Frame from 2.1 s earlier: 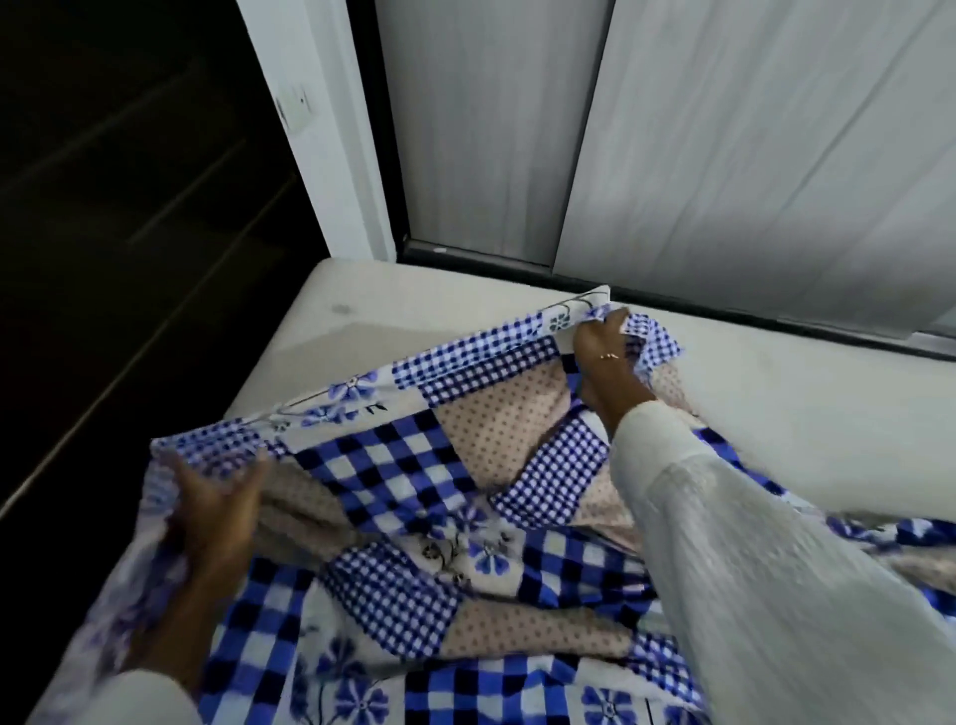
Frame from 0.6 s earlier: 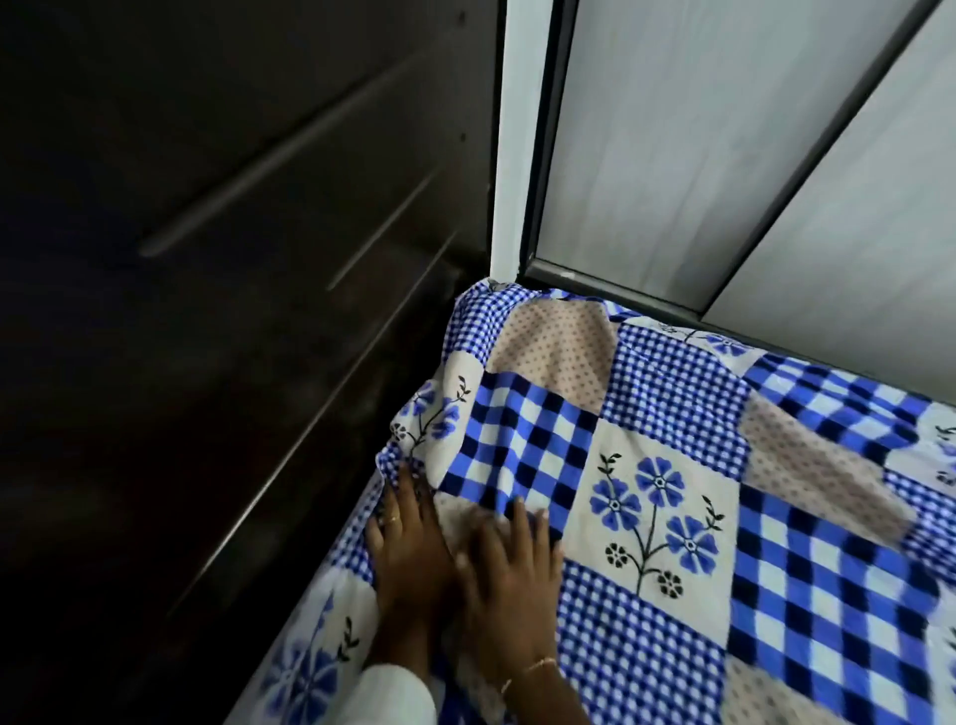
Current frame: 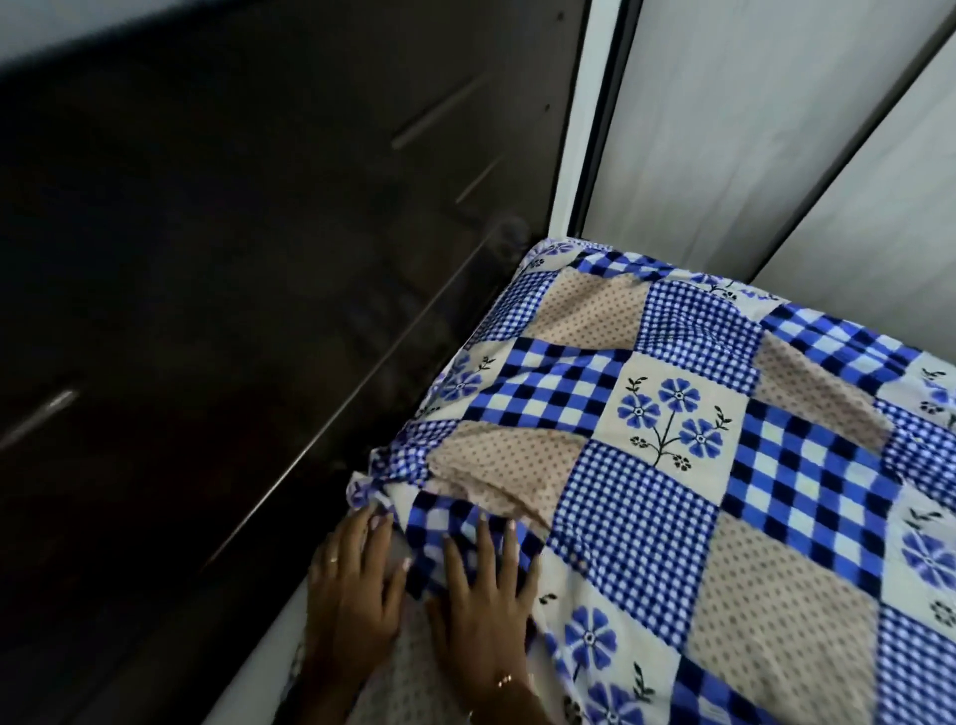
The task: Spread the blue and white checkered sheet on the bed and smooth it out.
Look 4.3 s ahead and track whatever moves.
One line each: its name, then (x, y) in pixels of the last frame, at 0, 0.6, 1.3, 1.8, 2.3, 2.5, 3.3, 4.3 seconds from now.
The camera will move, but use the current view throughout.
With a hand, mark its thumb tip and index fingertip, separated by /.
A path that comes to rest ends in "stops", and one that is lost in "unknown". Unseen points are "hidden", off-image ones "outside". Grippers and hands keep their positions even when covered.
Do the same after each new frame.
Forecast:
blue and white checkered sheet: (687, 493) (562, 677) outside outside outside outside outside hidden
left hand: (400, 549)/(383, 509) outside outside outside outside outside outside unknown
right hand: (431, 568)/(451, 535) outside outside outside outside outside outside unknown

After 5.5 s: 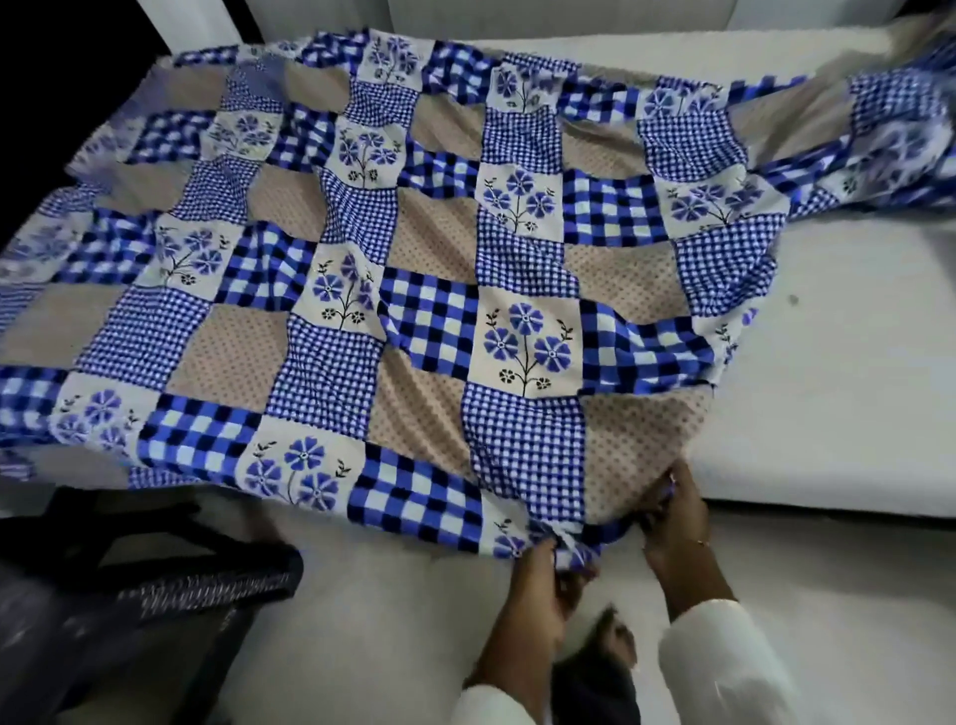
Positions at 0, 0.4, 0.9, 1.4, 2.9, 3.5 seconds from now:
blue and white checkered sheet: (433, 269) (456, 275) (554, 254) (643, 175) (652, 141) (656, 150)
left hand: (554, 538)/(571, 542) (562, 554)/(553, 586) (685, 400)/(684, 403) (777, 227)/(757, 224) (680, 18)/(662, 13) (666, 46)/(662, 49)
right hand: (668, 452)/(647, 453) (692, 492)/(691, 480) (767, 442)/(761, 421) (829, 258)/(834, 254) (717, 6)/outside (725, 36)/(724, 37)

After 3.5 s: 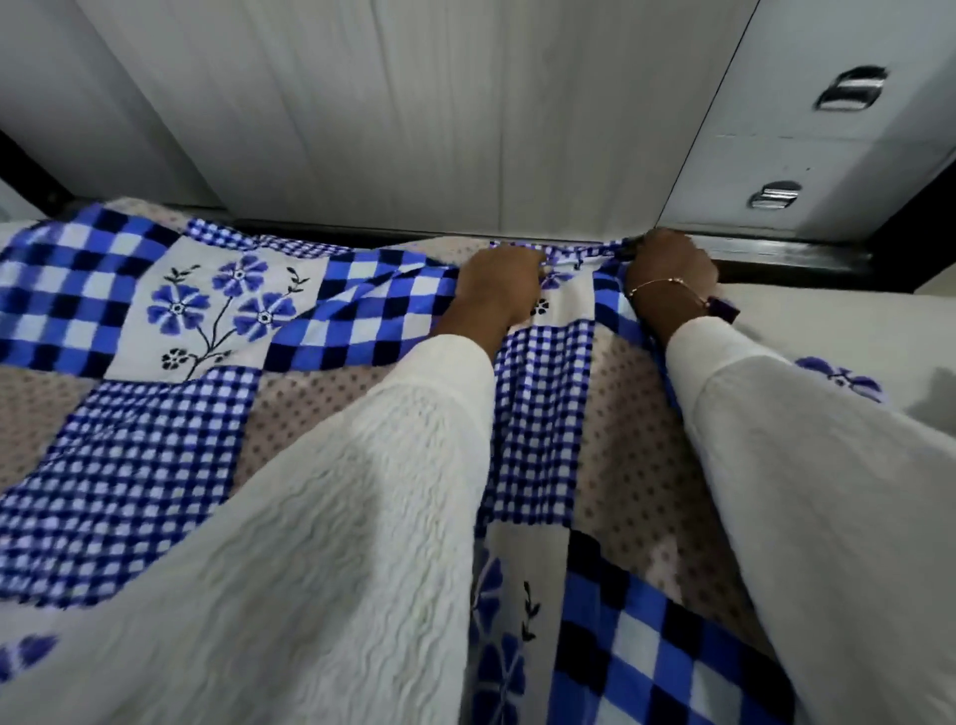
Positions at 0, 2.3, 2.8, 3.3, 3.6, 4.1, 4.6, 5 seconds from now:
blue and white checkered sheet: (530, 433) outside hidden hidden hidden hidden hidden (277, 501)
left hand: (532, 266)/(532, 260) outside unknown

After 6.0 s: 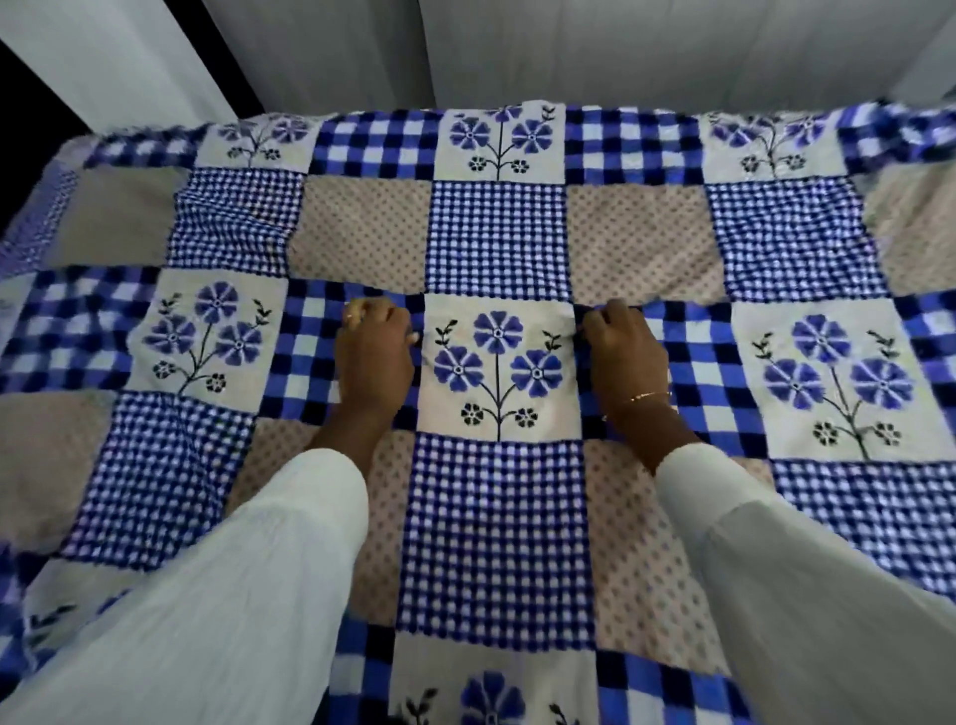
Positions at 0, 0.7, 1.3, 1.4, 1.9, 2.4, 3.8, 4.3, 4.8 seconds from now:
blue and white checkered sheet: (500, 404) (498, 388) (490, 391) (491, 382) (493, 391) (575, 395) (622, 373) (583, 378) (690, 397)
left hand: (400, 345)/(394, 334) (411, 187)/(408, 179) (425, 128)/(425, 133) (414, 86)/(418, 91) (471, 67)/(456, 84) (611, 142)/(587, 143) (811, 164)/(781, 113) (906, 153)/(870, 118) outside/(898, 160)
right hand: (605, 345)/(593, 346) (592, 190)/(586, 174) (603, 119)/(591, 114) (606, 97)/(601, 92) (595, 100)/(592, 88) (686, 133)/(680, 131) (850, 99)/(835, 108) (824, 108)/(816, 113) outside

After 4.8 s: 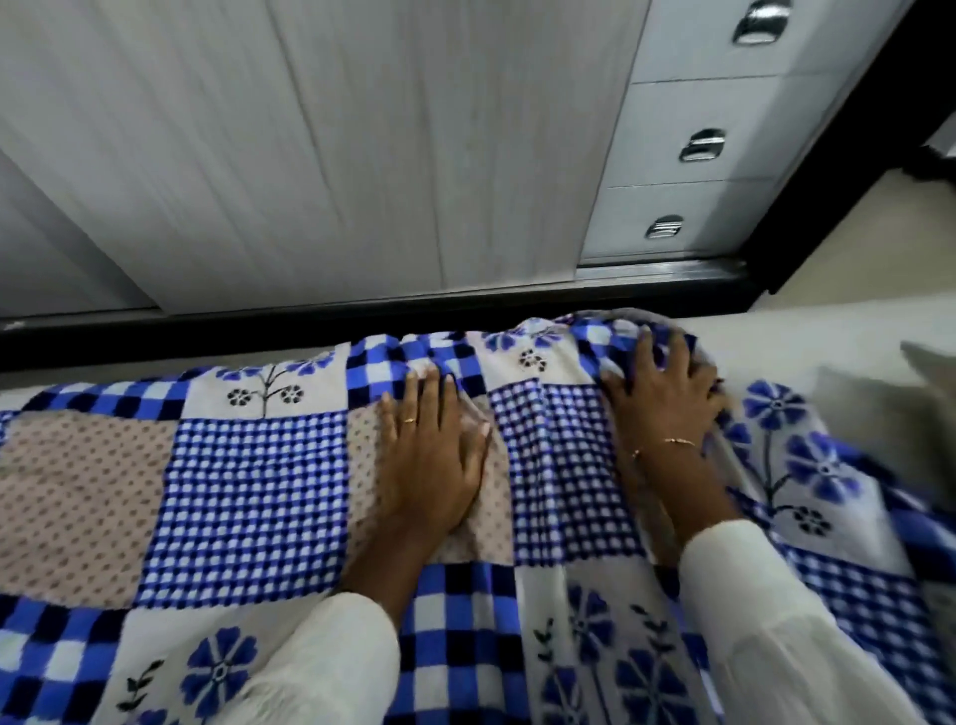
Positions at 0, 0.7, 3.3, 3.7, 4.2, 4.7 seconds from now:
blue and white checkered sheet: (463, 568) (545, 549) hidden hidden hidden hidden
left hand: (480, 424)/(449, 392) (564, 406)/(527, 350) unknown
right hand: (613, 368)/(642, 330) (654, 351)/(666, 299) unknown

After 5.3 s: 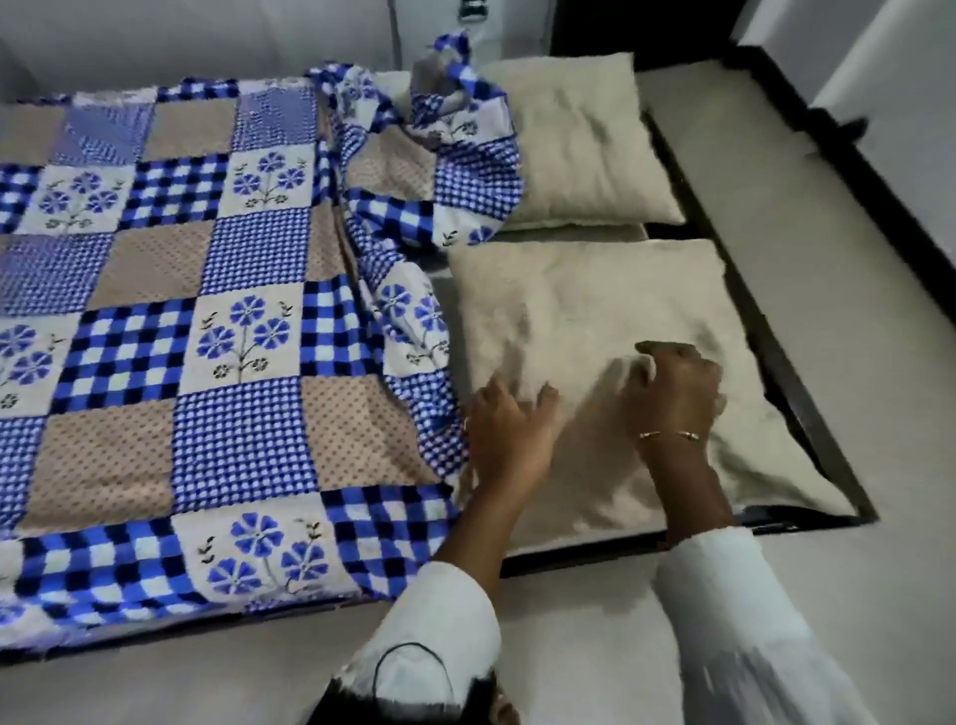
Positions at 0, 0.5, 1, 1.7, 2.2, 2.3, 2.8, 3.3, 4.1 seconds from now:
blue and white checkered sheet: (194, 329) (194, 329) (194, 329) (151, 161) (255, 129) (265, 127) (318, 127) (372, 229) (455, 358)
beige square pillow: (612, 374) (592, 374) (335, 326) (174, 364) stops
left hand: (549, 382)/(504, 376) (582, 330)/(505, 316) (212, 264)/(149, 268) (369, 400)/(359, 369) (441, 436)/(372, 370) (441, 432)/(372, 368) (491, 398)/(428, 384) (471, 529)/(460, 476) (543, 579)/(555, 508)
right hand: (644, 356)/(636, 343) (738, 391)/(749, 397) (451, 315)/(460, 312) (461, 321)/(463, 325) (545, 251)/(528, 255) (583, 262)/(556, 272) (638, 217)/(607, 223) (579, 348)/(574, 365) (807, 483)/(797, 471)

